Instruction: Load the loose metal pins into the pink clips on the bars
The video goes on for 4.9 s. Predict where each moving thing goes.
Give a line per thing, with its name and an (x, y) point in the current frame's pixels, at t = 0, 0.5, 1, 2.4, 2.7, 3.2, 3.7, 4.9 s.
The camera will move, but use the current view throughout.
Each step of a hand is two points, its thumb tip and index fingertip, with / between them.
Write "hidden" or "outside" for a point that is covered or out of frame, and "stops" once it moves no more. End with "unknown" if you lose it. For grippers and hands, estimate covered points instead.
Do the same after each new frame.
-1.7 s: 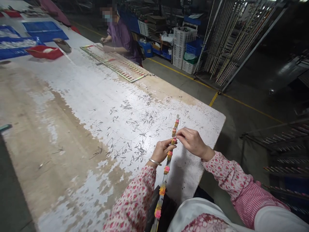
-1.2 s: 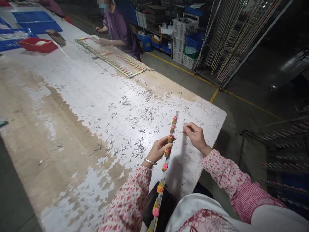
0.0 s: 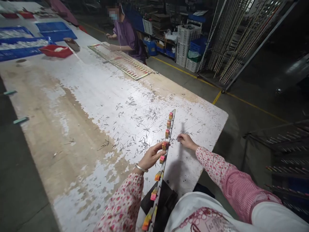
long metal bar with pink clips: (161, 170) (163, 172) (165, 172) (152, 181) (152, 185) (154, 185) (155, 185) (137, 187)
small metal pin: (177, 140) (171, 142) (169, 141) hidden hidden hidden hidden hidden
small metal pin: hidden hidden hidden hidden hidden (163, 157) (157, 157) hidden
left hand: (167, 151)/(169, 144) (171, 150)/(173, 146) (172, 150)/(174, 148) (156, 163)/(158, 153) (157, 163)/(160, 154) (161, 161)/(164, 157) (162, 161)/(164, 159) (133, 183)/(138, 173)
right hand: (179, 140)/(177, 142) (175, 141)/(172, 143) (172, 141)/(174, 144) (182, 154)/(181, 153) (183, 162)/(182, 161) (166, 154)/(166, 153) (160, 156)/(158, 156) (180, 149)/(179, 148)

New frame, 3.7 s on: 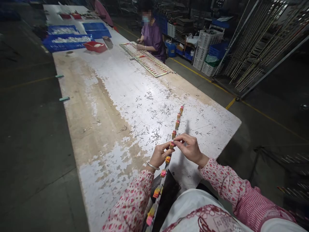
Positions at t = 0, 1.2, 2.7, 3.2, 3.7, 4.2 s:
long metal bar with pink clips: (166, 168) (151, 165) (157, 171) (155, 172) (142, 170) (133, 181)
left hand: (174, 149)/(176, 148) (149, 161)/(153, 154) (160, 159)/(164, 153) (158, 160)/(161, 155) (140, 162)/(141, 155) (129, 183)/(134, 171)
right hand: (176, 141)/(174, 142) (190, 144)/(188, 143) (160, 154)/(160, 156) (162, 151)/(160, 149) (172, 150)/(172, 148) (166, 153)/(165, 154)

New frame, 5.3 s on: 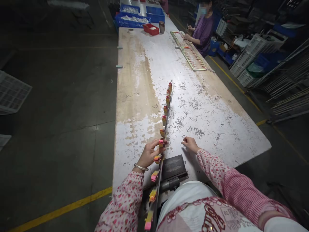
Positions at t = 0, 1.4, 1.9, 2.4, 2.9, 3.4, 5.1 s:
long metal bar with pink clips: (161, 152) (163, 153) (164, 153) (170, 147) (171, 148) (164, 157) (152, 163)
left hand: (165, 148)/(167, 144) (168, 146)/(171, 143) (168, 148)/(171, 142) (173, 138)/(176, 133) (175, 137)/(179, 134) (169, 137)/(172, 130) (155, 167)/(155, 165)
right hand: (183, 142)/(183, 142) (169, 139)/(169, 139) (168, 141)/(167, 142) (175, 132)/(172, 132) (178, 131)/(175, 131) (185, 134)/(183, 134) (167, 160)/(167, 161)

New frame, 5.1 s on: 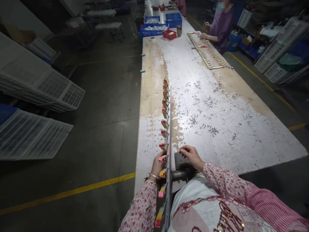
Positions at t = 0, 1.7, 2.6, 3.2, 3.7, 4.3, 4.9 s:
long metal bar with pink clips: (167, 151) (167, 152) (173, 140) (173, 158) (171, 160) stops
small metal pin: hidden hidden hidden (210, 137) (186, 157) (170, 159) (169, 158)
left hand: (169, 154)/(169, 153) (166, 149)/(167, 142) (165, 155)/(163, 155) (169, 158)/(169, 153) (174, 163)/(177, 156) (176, 161)/(176, 162) (175, 160)/(177, 161)
right hand: (180, 150)/(180, 151) (187, 135)/(184, 133) (207, 134)/(207, 135) (210, 138)/(211, 140) (190, 158)/(188, 158) (173, 158)/(173, 160) (171, 159)/(172, 160)

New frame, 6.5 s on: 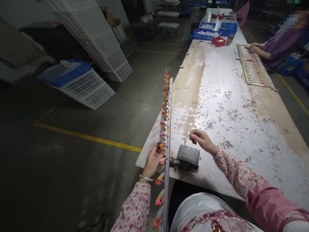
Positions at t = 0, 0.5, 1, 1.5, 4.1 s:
long metal bar with pink clips: (166, 147) (166, 149) (167, 148) (169, 136) hidden
small metal pin: (189, 139) (165, 145) (164, 145) hidden hidden
left hand: (164, 150)/(165, 144) (168, 150)/(171, 145) (168, 151)/(171, 144) (166, 163)/(166, 158) unknown
right hand: (191, 136)/(190, 138) (169, 143)/(167, 144) (166, 147)/(164, 146) (220, 146)/(218, 143) (165, 159)/(161, 159)

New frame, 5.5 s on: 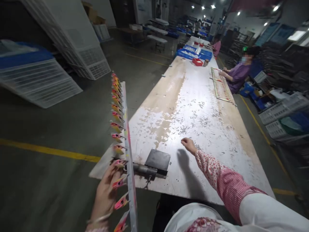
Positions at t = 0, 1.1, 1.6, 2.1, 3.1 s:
long metal bar with pink clips: (126, 148) (126, 161) (125, 166) (125, 172) (126, 182)
small metal pin: hidden hidden (170, 166) (143, 203) (121, 184)
left hand: (121, 170)/(120, 162) (109, 218)/(112, 206) (112, 216)/(120, 197) unknown
right hand: (182, 141)/(180, 142) (178, 141)/(177, 140) (170, 163)/(171, 163) (148, 194)/(150, 188) (124, 181)/(125, 180)

